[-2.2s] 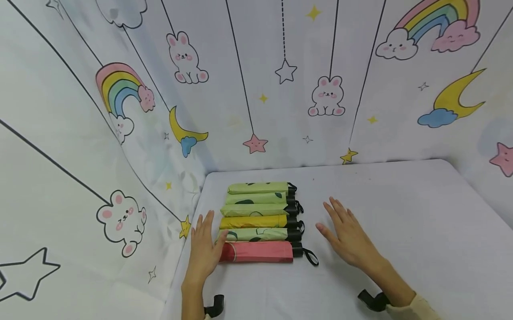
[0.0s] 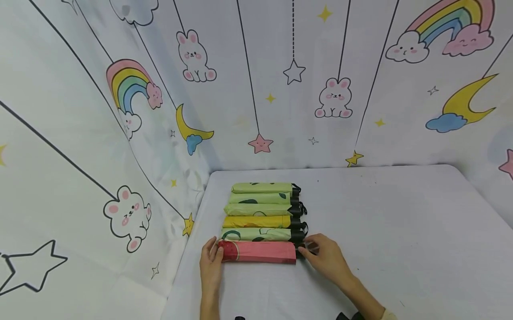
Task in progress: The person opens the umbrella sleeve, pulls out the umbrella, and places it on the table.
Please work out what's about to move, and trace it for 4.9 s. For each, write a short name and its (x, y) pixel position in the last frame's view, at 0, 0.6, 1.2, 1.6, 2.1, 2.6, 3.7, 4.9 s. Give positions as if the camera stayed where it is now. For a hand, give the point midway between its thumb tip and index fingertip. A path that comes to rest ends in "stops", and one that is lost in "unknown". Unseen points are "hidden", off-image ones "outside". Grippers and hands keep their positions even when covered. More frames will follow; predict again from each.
left hand: (218, 243) (217, 246) (214, 248) (213, 249) stops
right hand: (303, 247) (303, 251) (303, 254) (300, 252) (301, 249) (305, 248) (313, 246) (327, 246)

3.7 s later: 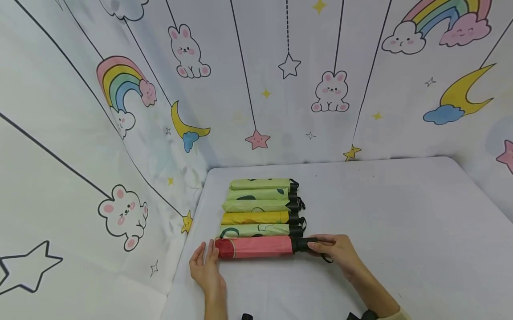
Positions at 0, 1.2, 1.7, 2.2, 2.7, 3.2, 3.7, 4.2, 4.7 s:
pink and black folded umbrella: (300, 244) (303, 244) (307, 245) (309, 245) (312, 246) (315, 246) (316, 246) (321, 246) (329, 248)
right hand: (312, 241) (325, 241) (332, 242) (339, 243) (346, 244) (351, 245) (356, 246) (365, 247) (376, 249)

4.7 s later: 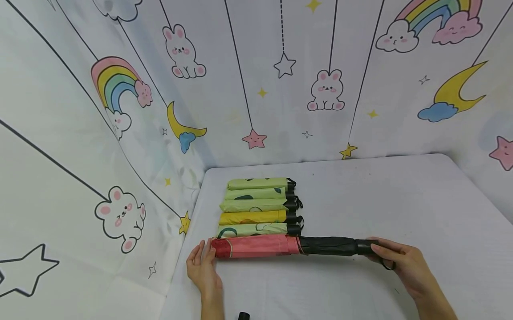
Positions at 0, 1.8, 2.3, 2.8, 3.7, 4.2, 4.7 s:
pink and black folded umbrella: (326, 246) (356, 257) (356, 257) (358, 263) (359, 268) stops
right hand: (373, 246) (404, 254) (400, 254) (397, 254) (381, 239) (363, 228) (349, 222)

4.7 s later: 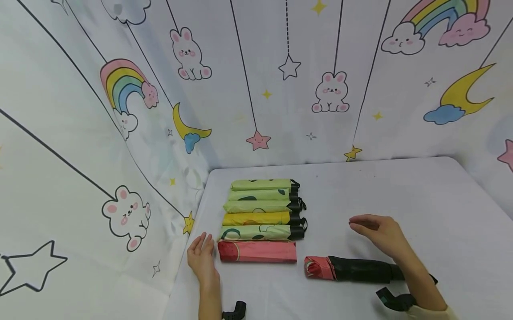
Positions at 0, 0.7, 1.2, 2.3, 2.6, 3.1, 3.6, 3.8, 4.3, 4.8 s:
right hand: (353, 224) (333, 220) (320, 219) (301, 231) (301, 234) (298, 236) (295, 234) (295, 230) stops

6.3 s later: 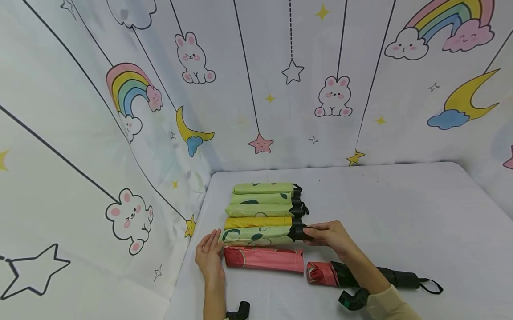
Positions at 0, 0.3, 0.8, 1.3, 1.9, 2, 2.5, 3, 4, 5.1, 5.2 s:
green and black folded umbrella: (297, 232) (297, 233) (298, 233) (299, 233) (302, 232) (302, 232) (304, 232) (307, 233) (311, 235) stops
right hand: (307, 230) (308, 229) (313, 228) (319, 228) (326, 227) (327, 227) (334, 227) (339, 227) (345, 231) (351, 231) (352, 231)

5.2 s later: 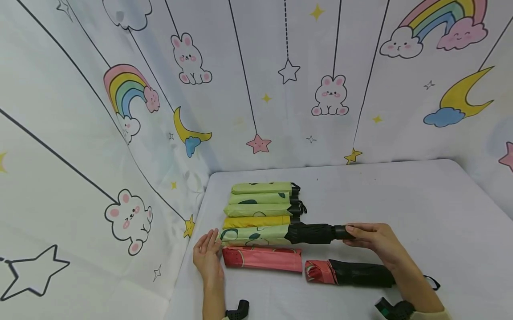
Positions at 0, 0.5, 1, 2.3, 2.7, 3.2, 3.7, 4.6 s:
green and black folded umbrella: (312, 234) (315, 232) (323, 231) (343, 235) (348, 237) (352, 245) (355, 249) (356, 252)
right hand: (349, 229) (358, 229) (367, 229) (394, 238) (401, 241) (406, 247) stops

